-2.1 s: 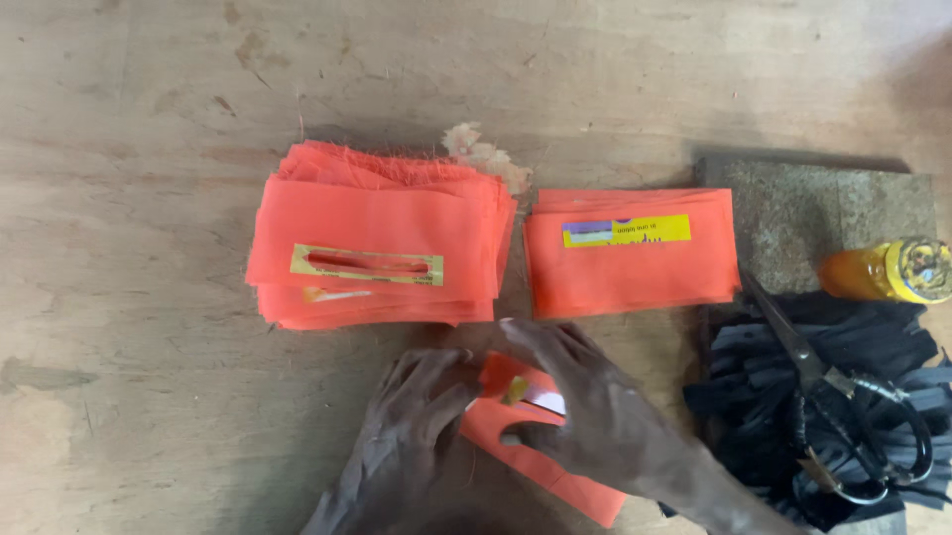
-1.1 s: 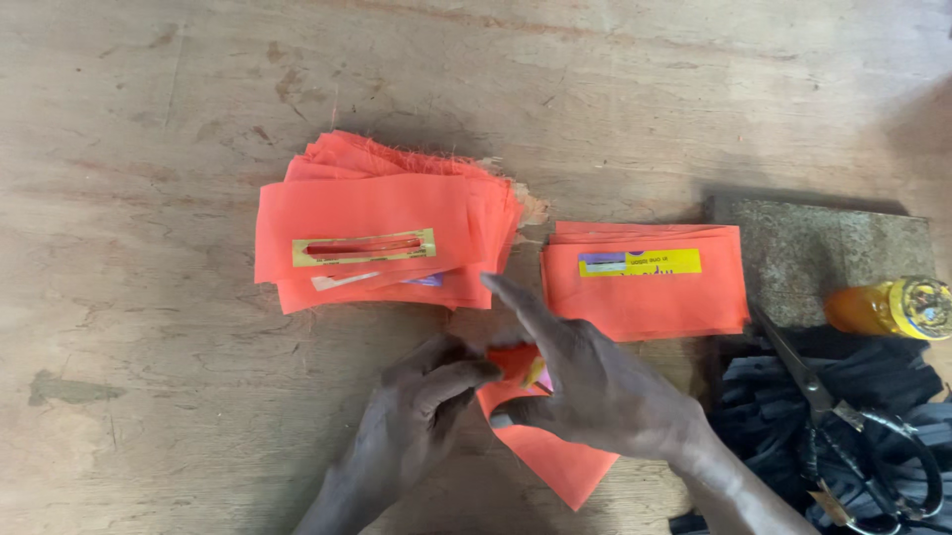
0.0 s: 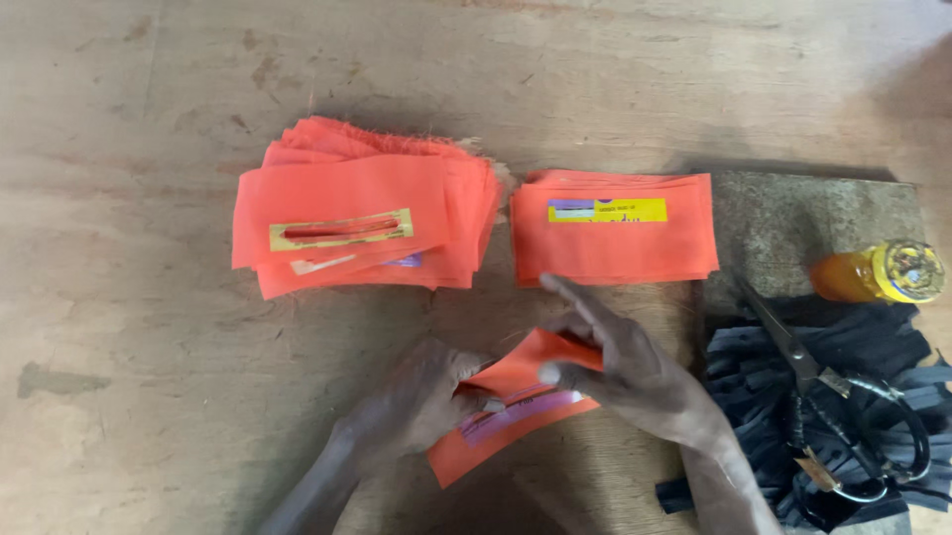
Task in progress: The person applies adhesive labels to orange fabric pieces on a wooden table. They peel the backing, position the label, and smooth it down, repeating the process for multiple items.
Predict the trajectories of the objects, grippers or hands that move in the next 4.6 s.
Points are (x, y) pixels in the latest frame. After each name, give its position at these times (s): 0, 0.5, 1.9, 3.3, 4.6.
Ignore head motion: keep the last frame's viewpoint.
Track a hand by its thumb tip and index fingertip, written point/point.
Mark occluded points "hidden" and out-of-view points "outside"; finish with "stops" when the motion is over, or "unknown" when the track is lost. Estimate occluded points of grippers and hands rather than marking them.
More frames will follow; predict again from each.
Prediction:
orange fabric piece with purple slotted label: (513, 404) (521, 344) (528, 340) stops
left hand: (487, 408)/(506, 368) (475, 381)/(477, 355) (483, 382)/(485, 372) (492, 372)/(475, 367) (493, 434)/(512, 367)
right hand: (549, 364)/(556, 274) (578, 338)/(615, 283) (549, 396)/(512, 364) (531, 410)/(513, 384) (572, 415)/(545, 369)

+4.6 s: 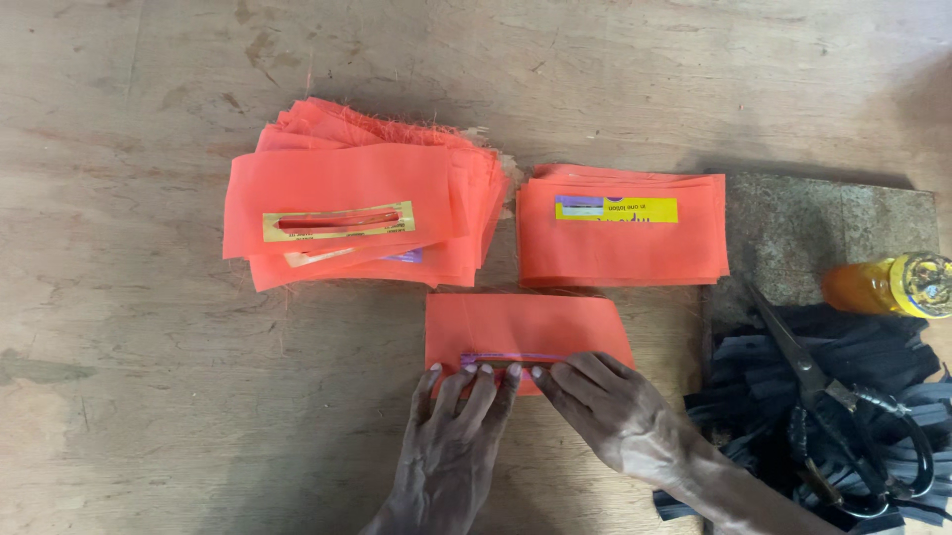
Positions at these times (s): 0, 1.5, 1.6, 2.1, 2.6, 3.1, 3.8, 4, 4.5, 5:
orange fabric piece with purple slotted label: (527, 342) (527, 329) (514, 336) (482, 319) (508, 298) (482, 308) (489, 299) (490, 313) (486, 306) (481, 303)
left hand: (488, 430)/(509, 364) (524, 438)/(519, 408) (538, 409)/(539, 377) (541, 376)/(543, 359) (540, 372)/(525, 329) (529, 372)/(513, 328) (532, 367)/(516, 332) (532, 371)/(520, 344) (521, 364)/(506, 327) (525, 362)/(511, 331)
right hand: (569, 414)/(543, 368) (610, 365)/(625, 315) (595, 376)/(616, 322) (591, 386)/(597, 302) (580, 371)/(629, 310) (614, 345)/(592, 299) (550, 367)/(566, 299) (555, 365)/(564, 293) (568, 349)/(567, 294) (545, 356)/(556, 299)

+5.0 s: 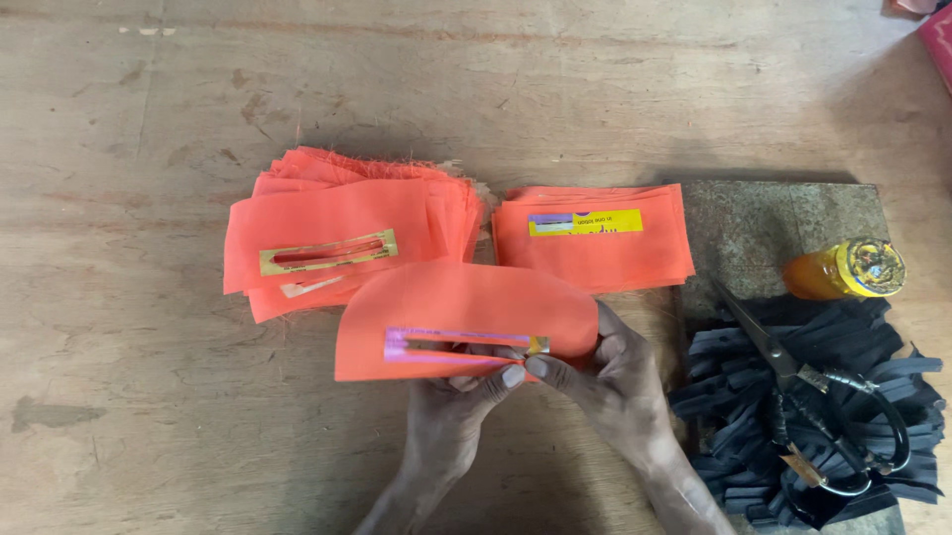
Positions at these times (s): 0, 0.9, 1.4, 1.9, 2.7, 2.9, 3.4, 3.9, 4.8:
orange fabric piece with purple slotted label: (469, 321) (537, 327) (530, 320) (533, 326) (524, 320) (523, 323) (521, 314) (458, 315) (440, 345)
left hand: (515, 374)/(500, 346) (489, 367)/(474, 344) (455, 344)/(453, 336) (473, 360)/(463, 335) (458, 346)/(438, 321) (462, 345)/(428, 313) (435, 338)/(423, 296) (481, 336)/(478, 312) (493, 349)/(499, 336)
right hand: (532, 365)/(539, 311) (603, 363)/(612, 306) (601, 365)/(642, 289) (614, 363)/(618, 329) (620, 362)/(625, 323) (617, 359)/(623, 322) (618, 357)/(626, 317) (558, 353)/(562, 308) (527, 352)/(541, 329)

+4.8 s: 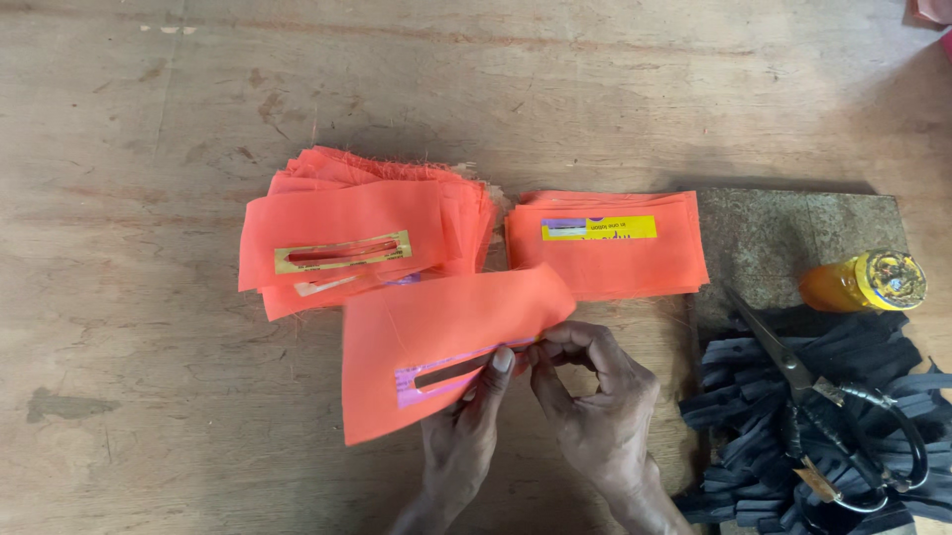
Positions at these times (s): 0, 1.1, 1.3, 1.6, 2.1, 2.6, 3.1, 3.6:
orange fabric piece with purple slotted label: (449, 348) (463, 324) (467, 333) (454, 340) (470, 341) (524, 327) (420, 269) (384, 235)
left hand: (503, 353)/(508, 339) (498, 358)/(492, 333) (522, 369)/(516, 345) (522, 375)/(517, 356) (523, 377)/(514, 350) (476, 348)/(468, 331) (314, 294)/(280, 249) (449, 309)/(438, 249)
right hand: (536, 357)/(552, 334) (536, 355)/(549, 293) (540, 352)/(550, 297) (566, 337)/(547, 299) (542, 362)/(568, 295) (592, 370)/(593, 330) (524, 310)/(524, 274) (465, 270)/(441, 228)

